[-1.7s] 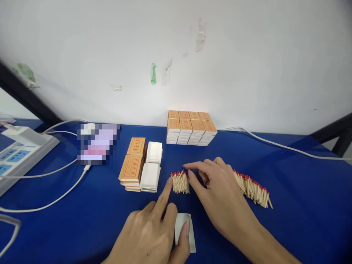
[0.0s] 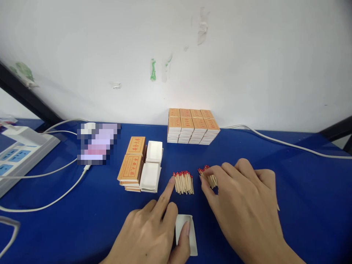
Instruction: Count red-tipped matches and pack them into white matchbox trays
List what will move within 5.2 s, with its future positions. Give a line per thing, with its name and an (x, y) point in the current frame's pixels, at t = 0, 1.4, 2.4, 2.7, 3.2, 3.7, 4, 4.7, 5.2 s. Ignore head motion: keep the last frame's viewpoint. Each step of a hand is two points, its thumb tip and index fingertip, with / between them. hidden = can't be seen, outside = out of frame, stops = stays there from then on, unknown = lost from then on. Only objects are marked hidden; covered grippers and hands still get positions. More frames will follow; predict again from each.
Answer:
single red-tipped match: hidden hidden hidden hidden (199, 175) (199, 175) (198, 178) (191, 178) hidden
right hand: (210, 172)/(210, 184) (185, 174)/(189, 185) (188, 168)/(191, 181) (196, 165)/(197, 173) (204, 173)/(206, 182) (208, 172)/(208, 184) (208, 174)/(208, 188) (191, 176)/(194, 187) (184, 175)/(189, 188)

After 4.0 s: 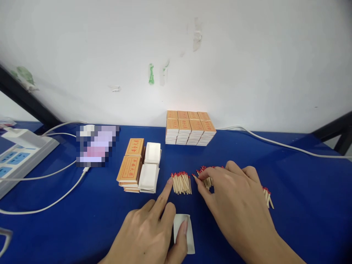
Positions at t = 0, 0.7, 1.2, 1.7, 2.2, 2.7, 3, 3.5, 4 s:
right hand: (205, 174)/(205, 188) (189, 176)/(192, 187) (181, 175)/(187, 187) (188, 169)/(191, 181) (193, 170)/(197, 184) (201, 178)/(204, 189) (200, 178)/(201, 189) (193, 171)/(194, 183) (200, 176)/(201, 184)

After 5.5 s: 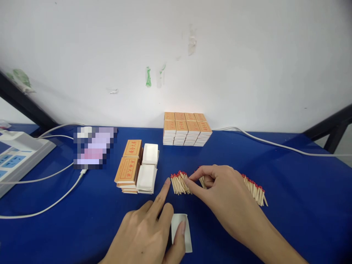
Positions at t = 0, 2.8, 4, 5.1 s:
white matchbox tray: (181, 232) (181, 232) (181, 232) (190, 233)
right hand: (187, 177)/(194, 191) (201, 160)/(204, 178) (195, 165)/(201, 182) (186, 213)/(173, 217)

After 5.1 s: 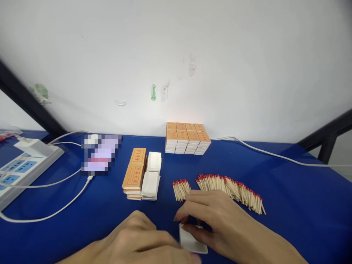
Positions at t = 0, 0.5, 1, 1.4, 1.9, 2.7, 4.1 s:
white matchbox tray: (193, 238) (186, 234) (186, 234) (186, 234) (186, 234) (186, 234) (184, 231)
bunch of red-tipped matches: (182, 190) (182, 190) (182, 189) (181, 187) (184, 189) (185, 188) (183, 230)
left hand: outside outside/(189, 262) outside outside/(189, 258) outside/(183, 245) (184, 247)/(180, 212) (175, 240)/(174, 224)
right hand: (188, 219)/(176, 223) (187, 199)/(183, 206) (176, 182)/(196, 192) (178, 183)/(191, 187) (184, 187)/(185, 190) (189, 188)/(187, 194) (189, 231)/(191, 246)

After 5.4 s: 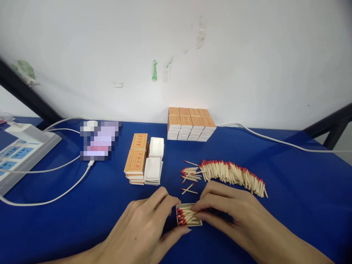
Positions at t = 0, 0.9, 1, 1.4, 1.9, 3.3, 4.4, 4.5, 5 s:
white matchbox tray: (189, 215) (191, 224) (189, 223) (188, 219) (187, 219) (191, 221) stops
bunch of red-tipped matches: (188, 215) (190, 224) (189, 223) (188, 219) (187, 219) (191, 221) stops
single red-tipped match: (190, 191) (189, 191) (189, 191) (198, 188) (204, 191) hidden hidden hidden hidden
single red-tipped match: (188, 189) (188, 189) (188, 189) (188, 189) (188, 189) (185, 190) (185, 201) (182, 200) (188, 197)
left hand: (182, 226)/(180, 209) (179, 230)/(184, 217) (179, 230)/(184, 215) (178, 226)/(183, 214) (182, 225)/(181, 212) (180, 233)/(183, 220) (187, 219)/(197, 210) (188, 217)/(195, 210) (187, 213)/(188, 202)
right hand: (197, 211)/(194, 219) (195, 190)/(192, 190) (193, 190)/(192, 193) (201, 186)/(200, 192) (209, 194)/(200, 189) (199, 189)/(186, 187) (189, 200)/(185, 205) (185, 199)/(181, 202) (185, 193)/(184, 199)

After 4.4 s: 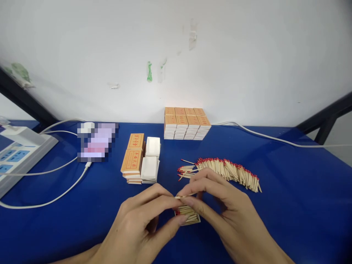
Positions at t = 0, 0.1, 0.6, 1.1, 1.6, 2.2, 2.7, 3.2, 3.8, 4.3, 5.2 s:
small bunch of red-tipped matches: (187, 172) (187, 172) (187, 172) (187, 172) (187, 172) (187, 172) (187, 172) (187, 172) (184, 174) (188, 174) (186, 207)
single red-tipped match: (180, 197) (178, 196) (183, 193) (182, 194) (186, 197) (185, 203) (188, 207) (183, 207) hidden hidden hidden
left hand: (183, 215)/(192, 205) (183, 212)/(191, 206) (183, 209)/(184, 198) (186, 205)/(184, 206) (187, 202)/(186, 206) (186, 202)/(184, 207) (184, 216)/(188, 209) (177, 223)/(182, 206) (173, 220)/(185, 198) (172, 223)/(185, 199) (171, 219)/(180, 188)
right hand: (184, 196)/(180, 201) (180, 196)/(177, 199) (179, 189)/(180, 195) (180, 191)/(184, 196) (180, 200)/(189, 200) (187, 211)/(185, 210) (193, 211)/(186, 206) (189, 207)/(182, 210) (186, 175)/(183, 179) (190, 174)/(188, 175) (204, 206)/(193, 208)

